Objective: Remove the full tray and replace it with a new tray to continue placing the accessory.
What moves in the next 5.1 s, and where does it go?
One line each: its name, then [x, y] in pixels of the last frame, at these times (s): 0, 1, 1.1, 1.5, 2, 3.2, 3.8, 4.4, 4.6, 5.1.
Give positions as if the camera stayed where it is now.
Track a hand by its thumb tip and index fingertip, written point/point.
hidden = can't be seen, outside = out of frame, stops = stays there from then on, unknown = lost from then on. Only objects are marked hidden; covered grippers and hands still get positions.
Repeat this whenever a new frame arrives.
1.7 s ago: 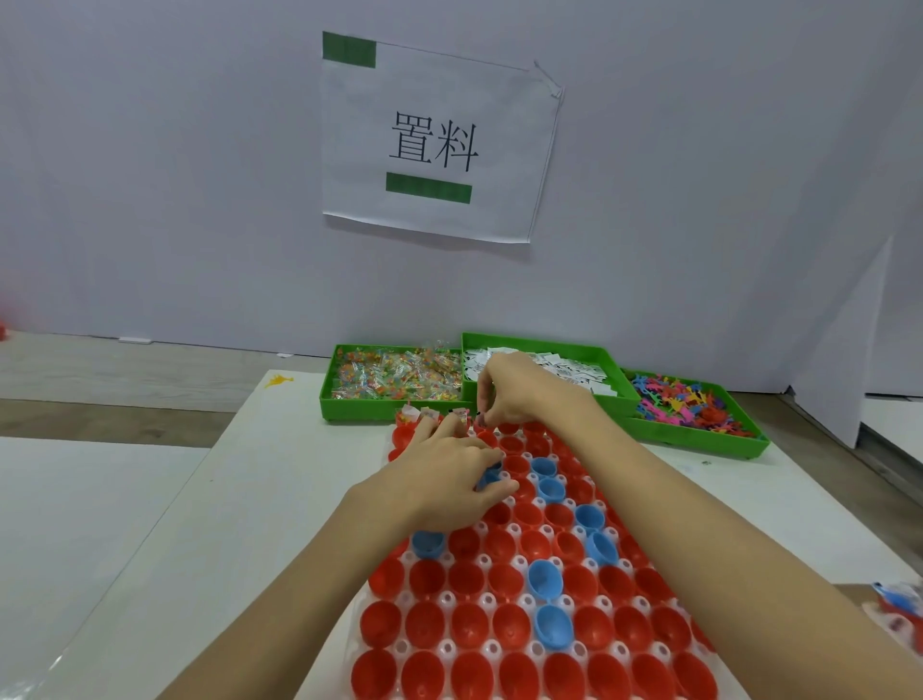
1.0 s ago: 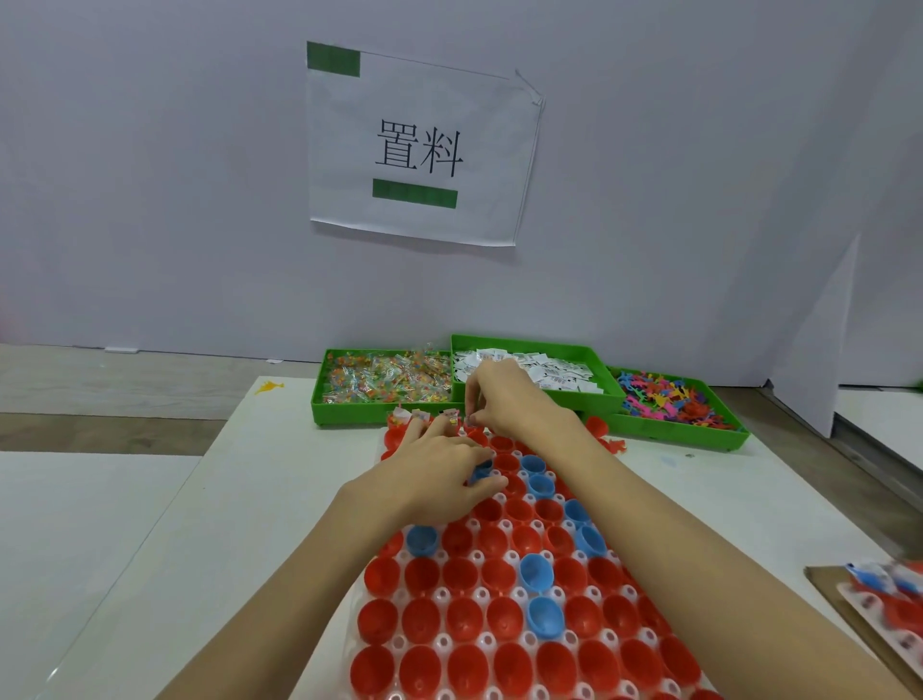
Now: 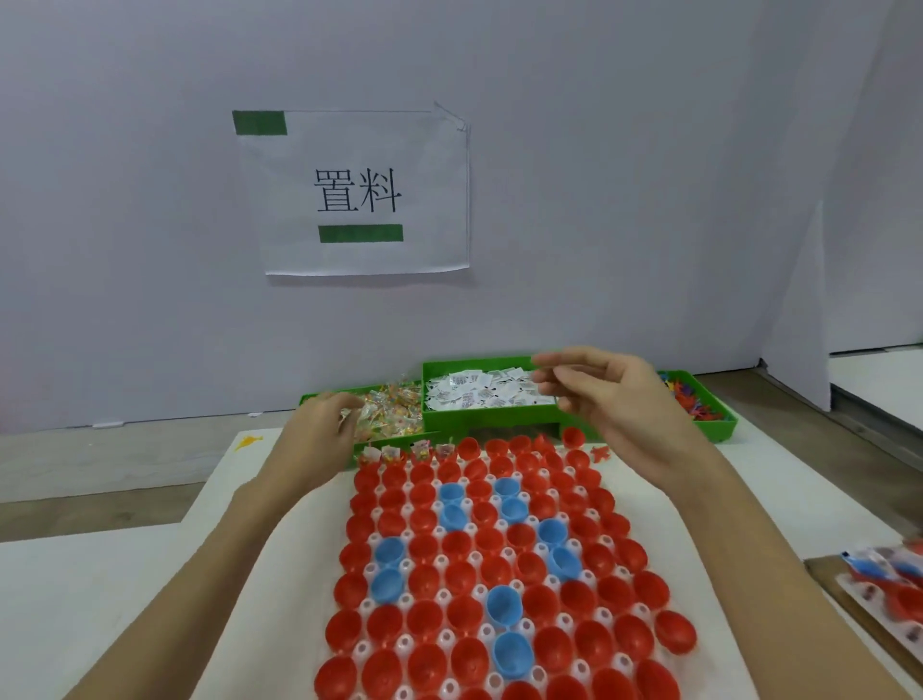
small clear candy packet: hidden [327, 422] [345, 456] [387, 492] [390, 493] [445, 529] [432, 530] [425, 526] [430, 529] [428, 535]
left hand: [351, 410]/[361, 400] [310, 410]/[324, 409] [327, 438]/[340, 432] [384, 508]/[382, 467] [387, 511]/[390, 490] [442, 555]/[441, 510] [431, 544]/[428, 537] [420, 549]/[424, 535] [425, 552]/[432, 540] [430, 549]/[433, 545]
right hand: [560, 375]/[537, 363] [599, 421]/[575, 409] [612, 423]/[586, 413] [562, 383]/[545, 384] [516, 395]/[542, 389] [463, 520]/[448, 521] [543, 403]/[534, 409] [609, 405]/[611, 405] [616, 405]/[615, 411] [638, 398]/[630, 390]

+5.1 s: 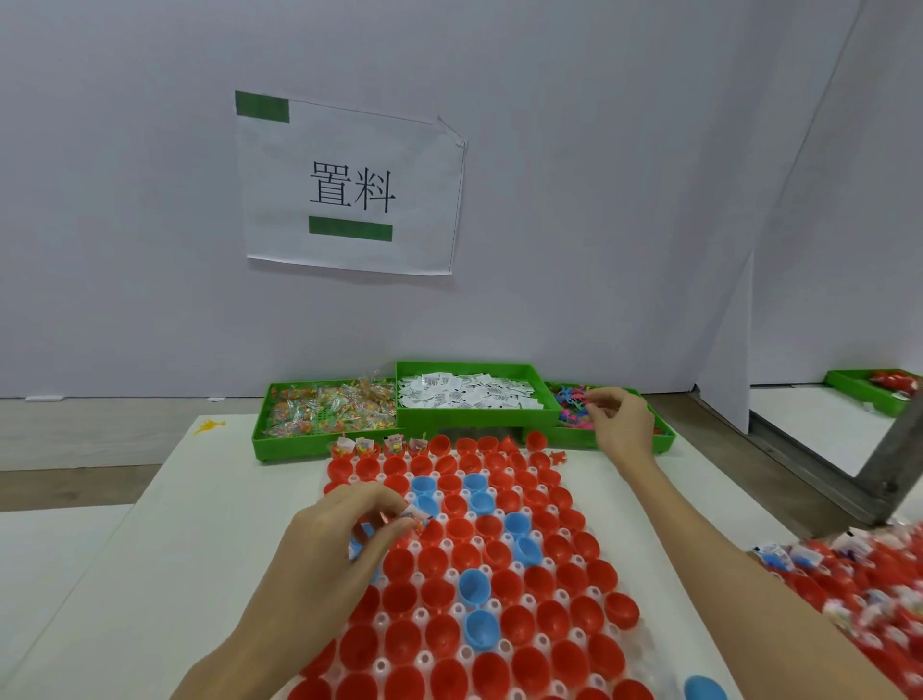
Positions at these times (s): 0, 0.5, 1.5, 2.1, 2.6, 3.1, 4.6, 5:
small clear candy packet: [414, 515] [437, 524] [437, 542] [524, 459] [482, 441] [439, 441] stops
blue plastic accessory: [587, 404] [481, 460] hidden hidden hidden hidden hidden hidden
left hand: [416, 528]/[417, 525] [431, 530]/[430, 514] [433, 532]/[428, 529] [474, 483]/[461, 451] [474, 491]/[458, 458] [472, 500]/[454, 462] [458, 474]/[459, 450] [339, 404]/[347, 395]
right hand: [594, 409]/[588, 401] [489, 447]/[484, 443] [440, 549]/[428, 521] [522, 468]/[519, 450] [481, 446]/[481, 432] [439, 441]/[436, 438] [523, 407]/[504, 424] [543, 391]/[519, 410]

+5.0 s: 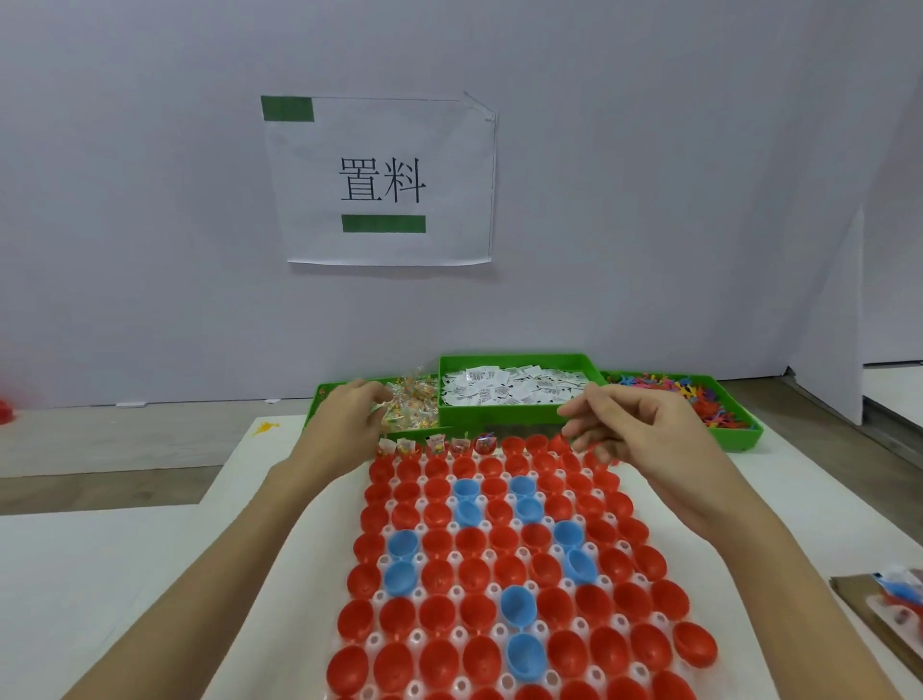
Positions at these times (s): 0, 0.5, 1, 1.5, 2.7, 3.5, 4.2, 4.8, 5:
small clear packet with green candy: hidden hidden [375, 393] [414, 439] [381, 481] [456, 529] [440, 523] stops
left hand: [379, 404]/[388, 395] [392, 420]/[407, 409] [372, 384]/[382, 380] [414, 449]/[417, 436] [386, 500]/[385, 471] [452, 548]/[450, 517] [445, 543]/[445, 517] stops
right hand: [589, 388]/[562, 410] [584, 397]/[561, 420] [579, 403]/[557, 428] [582, 410]/[560, 432] [498, 371]/[494, 373] [467, 519]/[448, 508] [655, 407]/[655, 405] [628, 407]/[669, 412] [633, 418]/[653, 418]

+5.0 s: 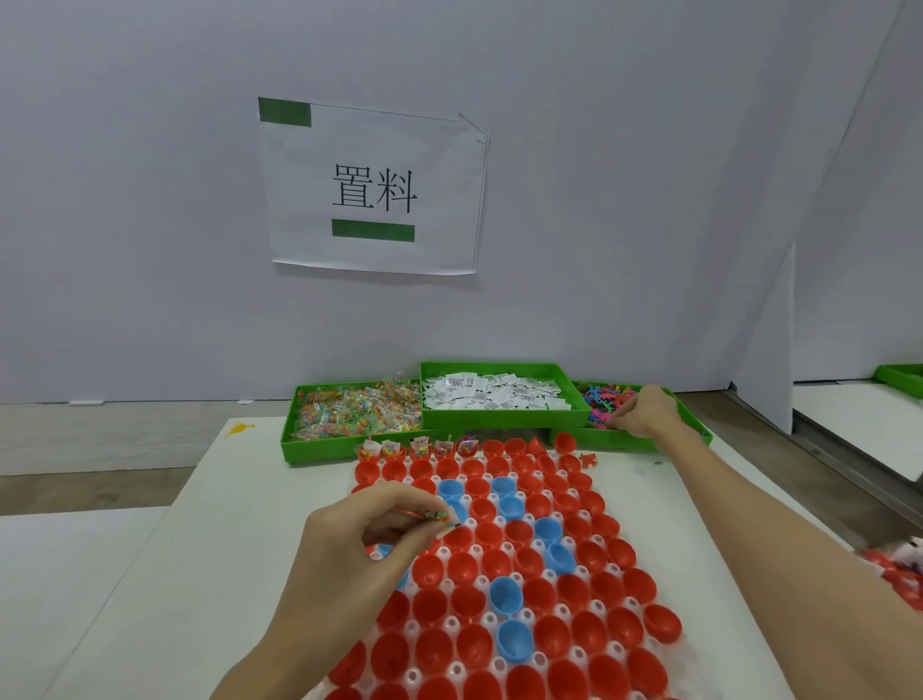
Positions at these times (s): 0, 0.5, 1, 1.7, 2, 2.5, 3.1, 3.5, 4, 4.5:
small clear packet with green candy: [443, 517] [433, 514] [454, 518] [511, 489] [557, 444] [494, 440] stops
pink plastic accessory: [607, 419] [584, 405] [466, 509] hidden hidden hidden hidden hidden hidden hidden
left hand: [442, 532]/[445, 508] [437, 529]/[444, 504] [448, 533]/[447, 504] [502, 492]/[488, 466] [527, 510]/[515, 467] [530, 516]/[511, 469] [527, 519]/[513, 471] [526, 519]/[512, 471] [520, 504]/[516, 466] [397, 397]/[400, 396]
right hand: [602, 425]/[619, 425] [590, 401]/[583, 390] [471, 500]/[466, 493] [514, 487]/[507, 471] [565, 443]/[560, 432] [491, 435]/[486, 428] [489, 446]/[490, 440] [500, 443]/[492, 440] [512, 417]/[504, 421] [548, 445]/[532, 449]

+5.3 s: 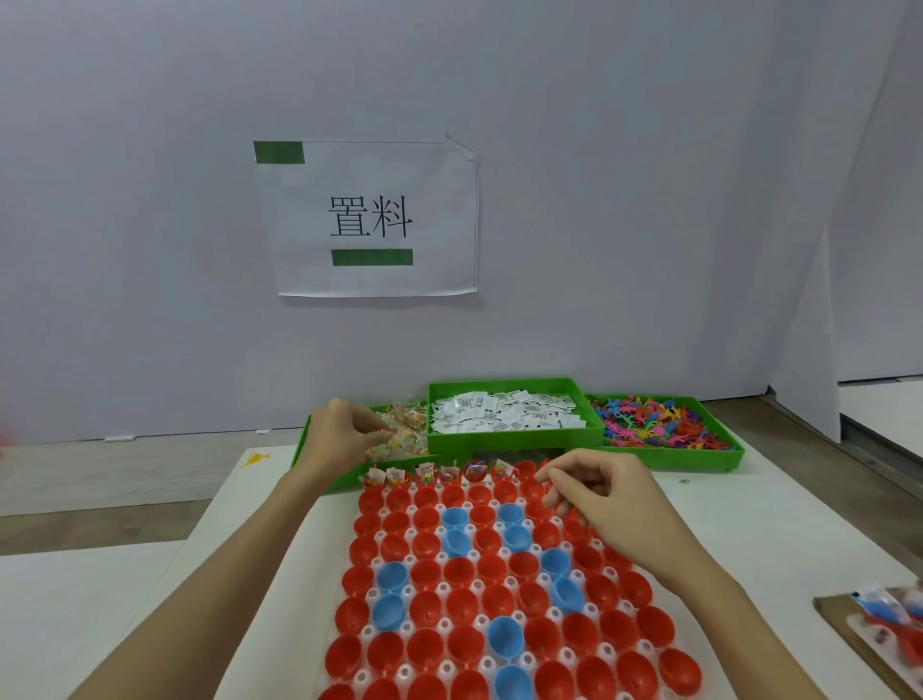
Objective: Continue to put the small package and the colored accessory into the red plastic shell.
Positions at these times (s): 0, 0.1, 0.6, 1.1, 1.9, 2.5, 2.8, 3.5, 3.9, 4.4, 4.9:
small clear packet with orange candy: hidden hidden [369, 444] [369, 451] [327, 563] [336, 560] [341, 547] [386, 563] [398, 579] [391, 581] [387, 583]
white paper slip: hidden hidden hidden hidden hidden [492, 398] [497, 473] [497, 473] [497, 473] [507, 463] [517, 410]
left hand: [390, 433]/[384, 428] [374, 428]/[371, 427] [367, 455]/[363, 452] [384, 453]/[370, 455] [349, 579]/[355, 558] [358, 568]/[355, 541] [355, 562]/[359, 533] [382, 581]/[390, 562] [401, 595]/[405, 567] [394, 595]/[395, 570] [393, 589]/[387, 535]
right hand: [553, 474]/[538, 480] [554, 474]/[539, 480] [561, 475]/[544, 480] [568, 467]/[551, 472] [496, 420]/[509, 418] [511, 389]/[520, 383] [527, 408]/[531, 403] [443, 546]/[437, 536] [430, 571]/[414, 562] [507, 466]/[508, 454] [514, 409]/[517, 407]

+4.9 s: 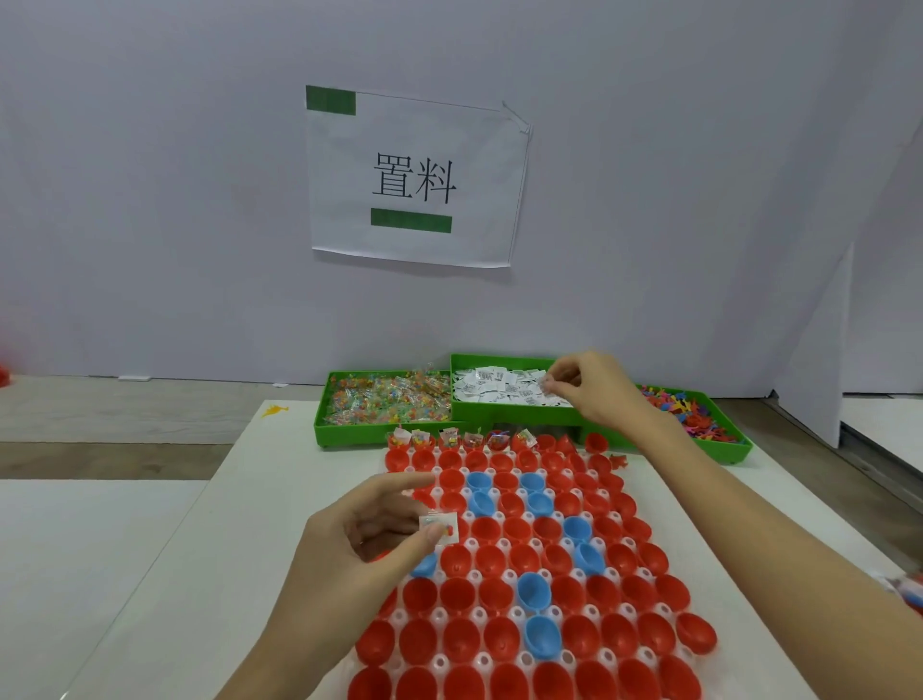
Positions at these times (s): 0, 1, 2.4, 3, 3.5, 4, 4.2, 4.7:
small clear packet with orange candy: [440, 528] [428, 513] [526, 507] [513, 500] [595, 446] [542, 423] [545, 435] [545, 439]
pink plastic accessory: hidden hidden [518, 481] [569, 451] [602, 431] hidden hidden hidden
left hand: [445, 534]/[440, 484] [436, 532]/[438, 513] [526, 513]/[521, 489] [517, 513]/[507, 477] [556, 485]/[548, 453] [557, 481]/[534, 461] [560, 478]/[541, 463] [569, 483]/[553, 468]
right hand: [543, 384]/[544, 384] [627, 419]/[635, 421] [523, 492]/[520, 480] [513, 510]/[513, 492] [601, 446]/[600, 435] [543, 415]/[545, 408] [546, 428]/[544, 419] [544, 433]/[542, 431]

